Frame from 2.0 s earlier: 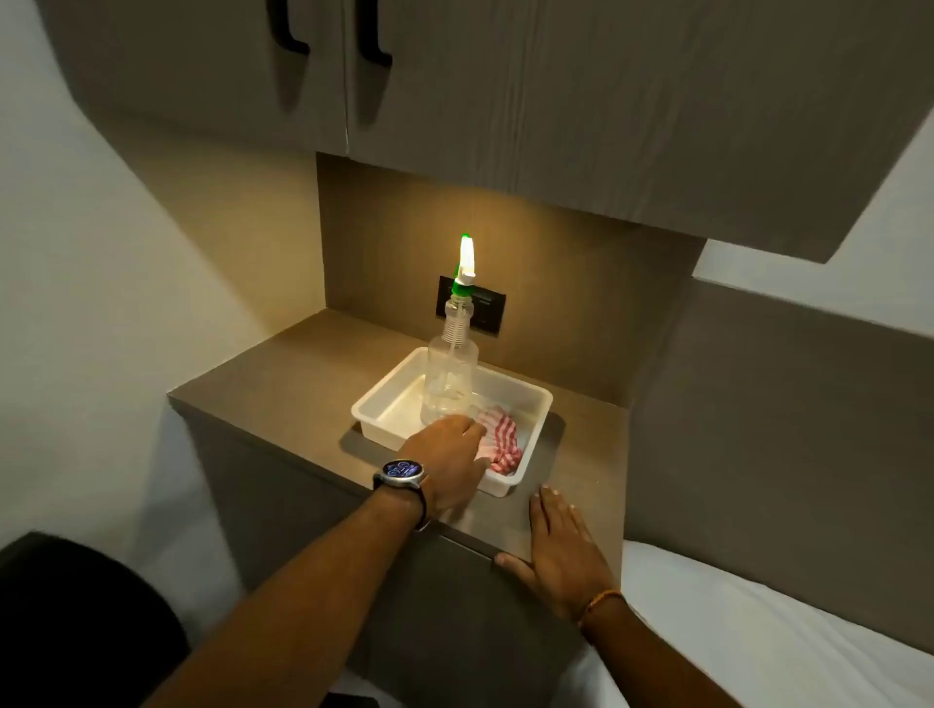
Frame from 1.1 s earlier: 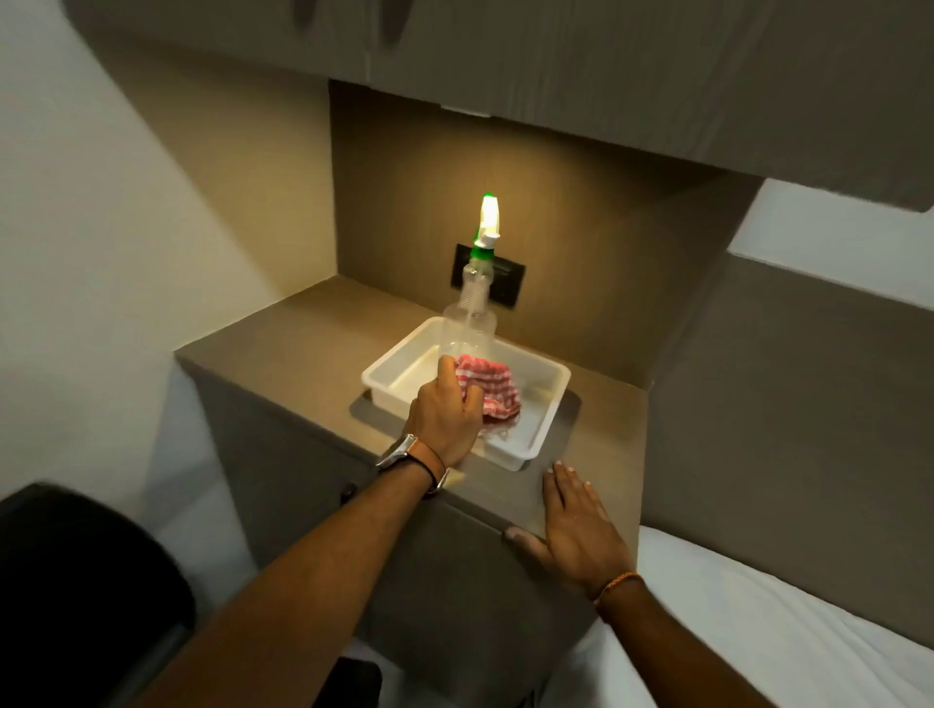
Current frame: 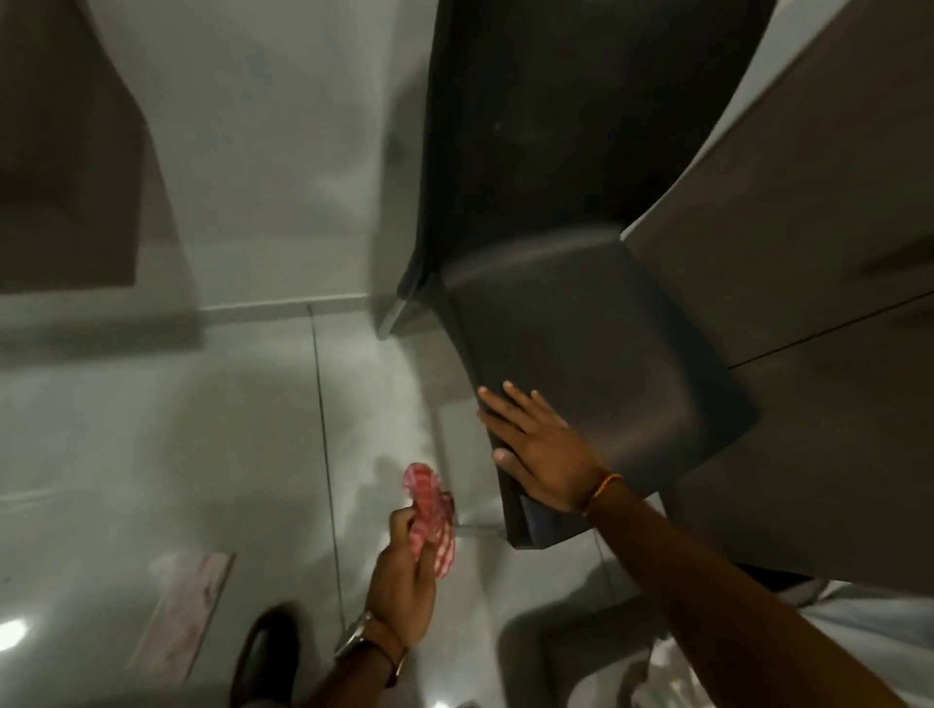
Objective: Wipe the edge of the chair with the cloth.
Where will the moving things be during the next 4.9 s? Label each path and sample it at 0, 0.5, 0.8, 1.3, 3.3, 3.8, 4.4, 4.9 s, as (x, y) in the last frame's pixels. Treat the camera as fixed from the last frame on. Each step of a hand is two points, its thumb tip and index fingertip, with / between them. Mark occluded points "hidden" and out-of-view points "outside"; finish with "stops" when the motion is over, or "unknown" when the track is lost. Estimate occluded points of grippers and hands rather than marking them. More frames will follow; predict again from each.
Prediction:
red and white checkered cloth: (430, 518) (507, 547) (490, 525) (489, 530) hidden (482, 538) (460, 519) (377, 328)
left hand: (429, 533)/(435, 512) (526, 541)/(511, 496) (505, 535)/(492, 496) (480, 508)/(484, 497) unknown
right hand: (495, 448)/(482, 409) (496, 441)/(483, 403) (498, 440)/(483, 402) (496, 439)/(482, 404) (496, 439)/(480, 408) (500, 437)/(481, 408) (495, 438)/(478, 407) (458, 349)/(445, 335)

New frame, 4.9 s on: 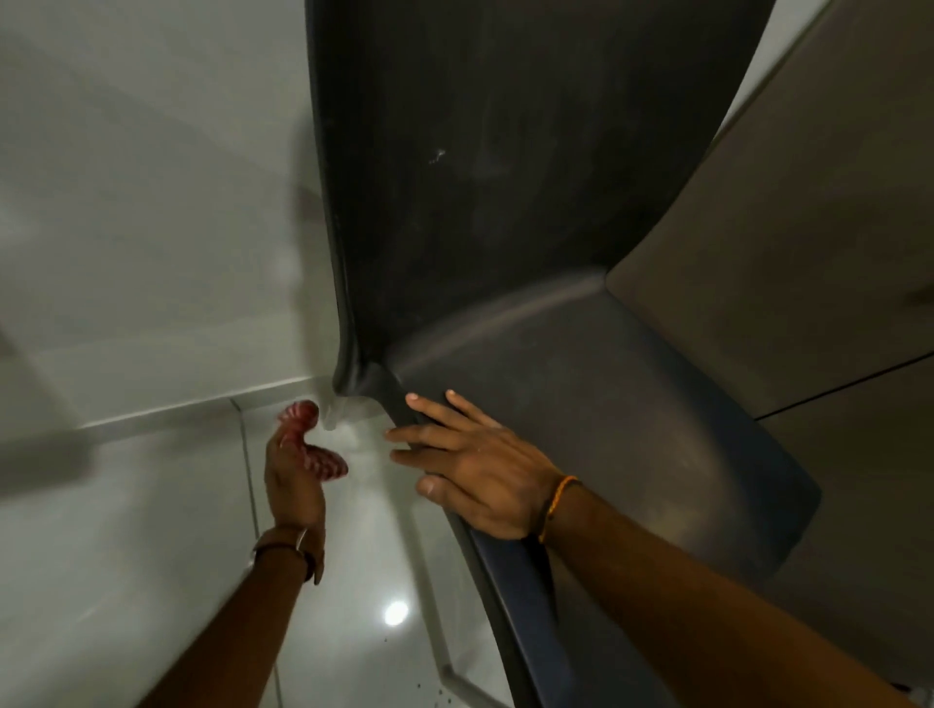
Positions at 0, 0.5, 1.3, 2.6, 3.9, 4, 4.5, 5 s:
red and white checkered cloth: (309, 441) (335, 404) (336, 406) (338, 411) (339, 399) (336, 405) (335, 400) (244, 456)
left hand: (294, 425)/(314, 408) (324, 387)/(351, 382) (332, 390)/(346, 385) (331, 391)/(347, 395) (331, 389)/(339, 373) (333, 402)/(341, 388) (331, 385)/(347, 373) (224, 438)/(274, 435)
right hand: (419, 475)/(400, 450) (422, 467)/(397, 445) (417, 463)/(403, 459) (417, 454)/(390, 441) (416, 451)/(389, 443) (415, 452)/(391, 444) (422, 463)/(393, 447) (437, 450)/(413, 391)

